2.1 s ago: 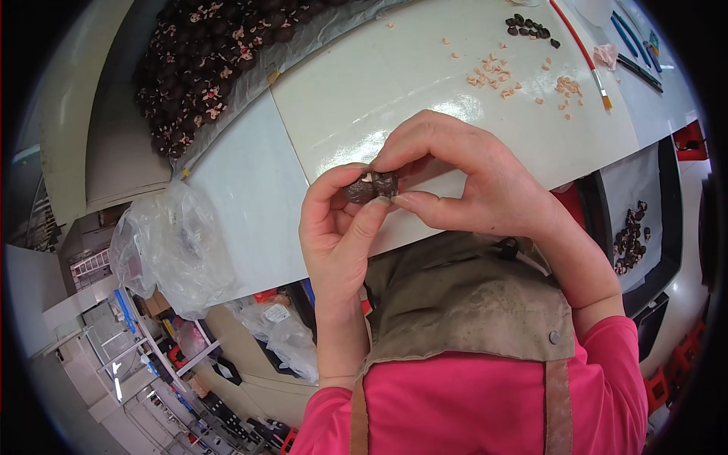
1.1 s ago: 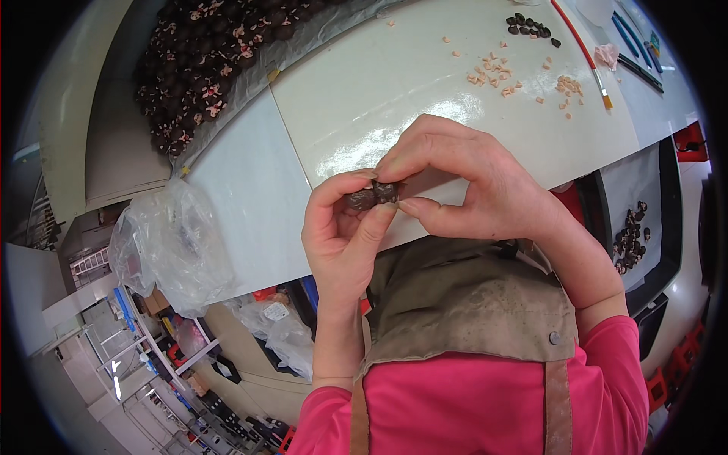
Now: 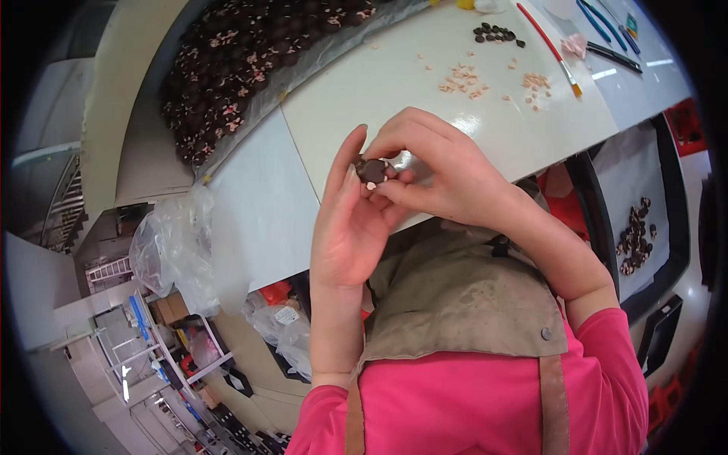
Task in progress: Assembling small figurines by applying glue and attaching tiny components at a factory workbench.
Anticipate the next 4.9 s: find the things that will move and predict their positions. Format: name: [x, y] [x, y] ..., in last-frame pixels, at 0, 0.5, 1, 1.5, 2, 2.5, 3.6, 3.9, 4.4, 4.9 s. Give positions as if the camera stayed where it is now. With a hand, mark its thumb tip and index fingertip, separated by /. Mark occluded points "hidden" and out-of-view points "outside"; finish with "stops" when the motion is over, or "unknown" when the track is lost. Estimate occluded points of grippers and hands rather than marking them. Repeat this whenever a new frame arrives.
small brown monkey figurine: [373, 172] [372, 180] [457, 203] [642, 200] hidden hidden hidden hidden hidden hidden
small brown monkey figurine: hidden hidden hidden hidden hidden hidden [468, 236] [483, 251] [481, 251] [488, 247]
left hand: [341, 174]/[359, 132] [334, 170]/[361, 128] [375, 187]/[389, 131] [257, 17]/[247, 7] outside outside [457, 243]/[458, 206] [469, 252]/[474, 223] [468, 251]/[476, 223] [476, 252]/[485, 219]
right hand: [390, 181]/[379, 157] [385, 193]/[376, 166] [461, 220]/[468, 181] [638, 212]/[643, 214] [618, 198]/[617, 194] [618, 190]/[616, 185] [480, 265]/[487, 223] [487, 280]/[499, 241] [489, 273]/[500, 249] [494, 267]/[503, 243]

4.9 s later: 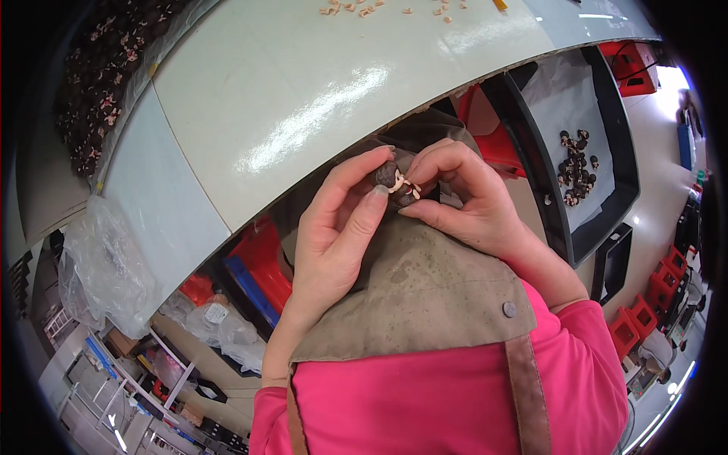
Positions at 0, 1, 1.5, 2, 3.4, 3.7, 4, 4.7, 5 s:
small brown monkey figurine: [397, 185] [392, 184] [388, 187] [391, 189] [394, 197] [393, 193] [392, 187] [404, 201] [409, 211]
left hand: [380, 194]/[385, 150] [378, 195]/[379, 149] [375, 196]/[379, 150] [379, 199]/[387, 151] [379, 207]/[370, 153] [388, 213]/[370, 153] [395, 211]/[365, 151] [414, 226]/[386, 162] [421, 235]/[392, 167]
right hand: [412, 212]/[418, 179] [401, 212]/[413, 187] [398, 216]/[407, 192] [427, 194]/[424, 159] [421, 190]/[393, 156] [427, 194]/[390, 162] [417, 189]/[384, 157] [432, 195]/[406, 171] [432, 203]/[410, 186]

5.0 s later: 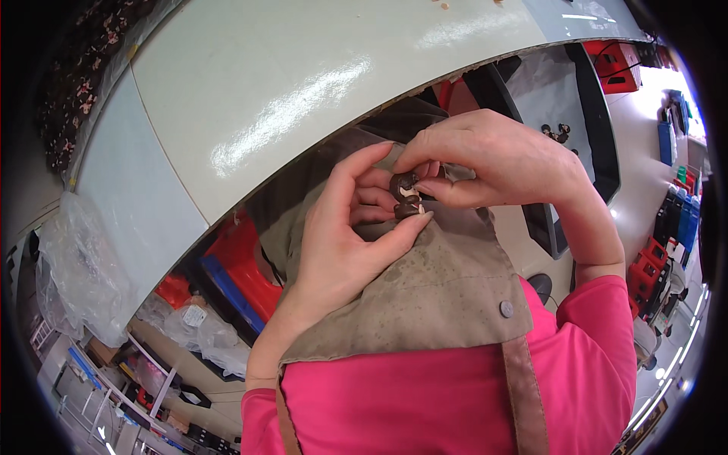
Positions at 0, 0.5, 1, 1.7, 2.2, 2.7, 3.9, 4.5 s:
small brown monkey figurine: [406, 195] [400, 196] [398, 191] [395, 187] [393, 182] [395, 190] [400, 200] [395, 200]
left hand: [419, 221]/[387, 147] [412, 223]/[392, 161] [402, 223]/[393, 157] [401, 217]/[384, 148] [391, 203]/[386, 149] [400, 201]/[396, 144] [403, 215]/[386, 136] [392, 212]/[385, 146]
right hand: [431, 187]/[408, 167] [426, 191]/[412, 167] [425, 190]/[410, 161] [431, 182]/[409, 156] [423, 186]/[408, 162] [422, 195]/[403, 165] [432, 199]/[422, 180] [429, 196]/[417, 175]

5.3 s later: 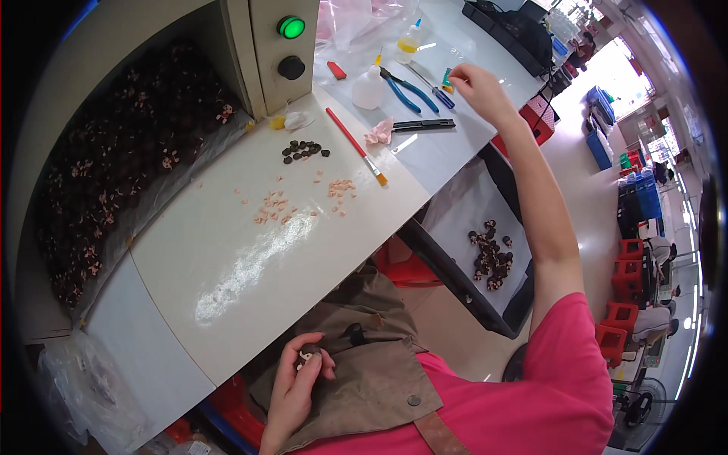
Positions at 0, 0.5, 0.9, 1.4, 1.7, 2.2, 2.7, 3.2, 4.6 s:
small brown monkey figurine: [307, 357] [304, 360] [305, 364] [303, 369] [303, 366] [315, 364] [310, 363] [306, 363] [310, 379]
small blue-handled screwdriver: [435, 90] [405, 207] [359, 348] [324, 365] [322, 364] [325, 364] [318, 360] [318, 359] [328, 368]
left hand: [319, 359]/[318, 335] [317, 362]/[315, 344] [320, 365]/[318, 348] [319, 368]/[311, 349] [317, 366]/[308, 343] [322, 364]/[309, 345] [320, 363]/[313, 348] [316, 363]/[313, 349] [328, 381]/[327, 358]
right hand: [452, 79]/[453, 75] [482, 101]/[475, 98] [381, 347]/[356, 338] [362, 361]/[334, 359] [360, 364]/[333, 362] [358, 369]/[334, 363] [347, 363]/[329, 359] [338, 361]/[327, 353] [343, 365]/[331, 360]

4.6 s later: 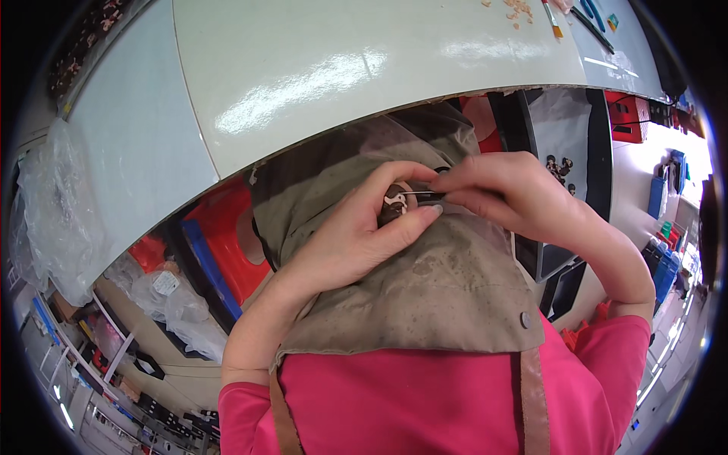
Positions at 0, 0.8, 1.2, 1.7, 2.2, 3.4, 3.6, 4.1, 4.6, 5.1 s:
small brown monkey figurine: [394, 204] [391, 216] [387, 214] [388, 217] [392, 224] [380, 217] [376, 214] [374, 211] [374, 216] [387, 222]
small blue-handled screwdriver: [433, 195] [432, 206] [418, 205] [428, 211] [422, 216] [414, 209] [408, 208] [408, 207] [410, 206] [405, 210]
left hand: [430, 214]/[430, 181] [419, 226]/[430, 175] [414, 224]/[426, 173] [415, 231]/[429, 170] [416, 236]/[431, 180] [402, 228]/[415, 173] [399, 226]/[411, 170] [399, 226]/[410, 166] [402, 235]/[407, 194] [417, 245]/[412, 189]
right hand: [457, 198]/[441, 185] [453, 211]/[435, 193] [460, 221]/[436, 201] [445, 210]/[438, 215] [470, 226]/[444, 211] [438, 217]/[427, 203] [426, 209]/[424, 207] [426, 207]/[421, 215] [439, 212]/[425, 195] [460, 233]/[434, 211]

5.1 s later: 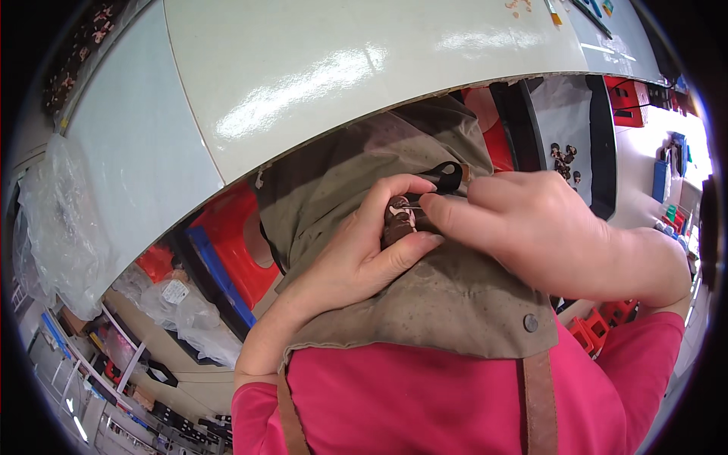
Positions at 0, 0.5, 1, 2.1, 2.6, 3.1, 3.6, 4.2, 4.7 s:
small brown monkey figurine: [399, 220] [390, 220] [392, 228] [393, 232] [388, 228] [383, 229] [391, 231] [391, 223] [390, 238]
small blue-handled screwdriver: [417, 207] [422, 208] [427, 215] [408, 219] [399, 215] [412, 215] [423, 215] hidden hidden
left hand: [432, 242]/[423, 185] [426, 245]/[413, 183] [426, 258]/[417, 184] [432, 256]/[422, 179] [426, 250]/[415, 180] [419, 251]/[408, 181] [425, 259]/[416, 183] [428, 248]/[418, 172] [414, 260]/[420, 204]
right hand: [474, 227]/[447, 206] [443, 209]/[431, 212] [446, 214]/[430, 224] [464, 230]/[452, 214] [475, 227]/[435, 213] [433, 215]/[423, 221] [447, 213]/[437, 206] [467, 236]/[465, 221] [581, 258]/[575, 257]

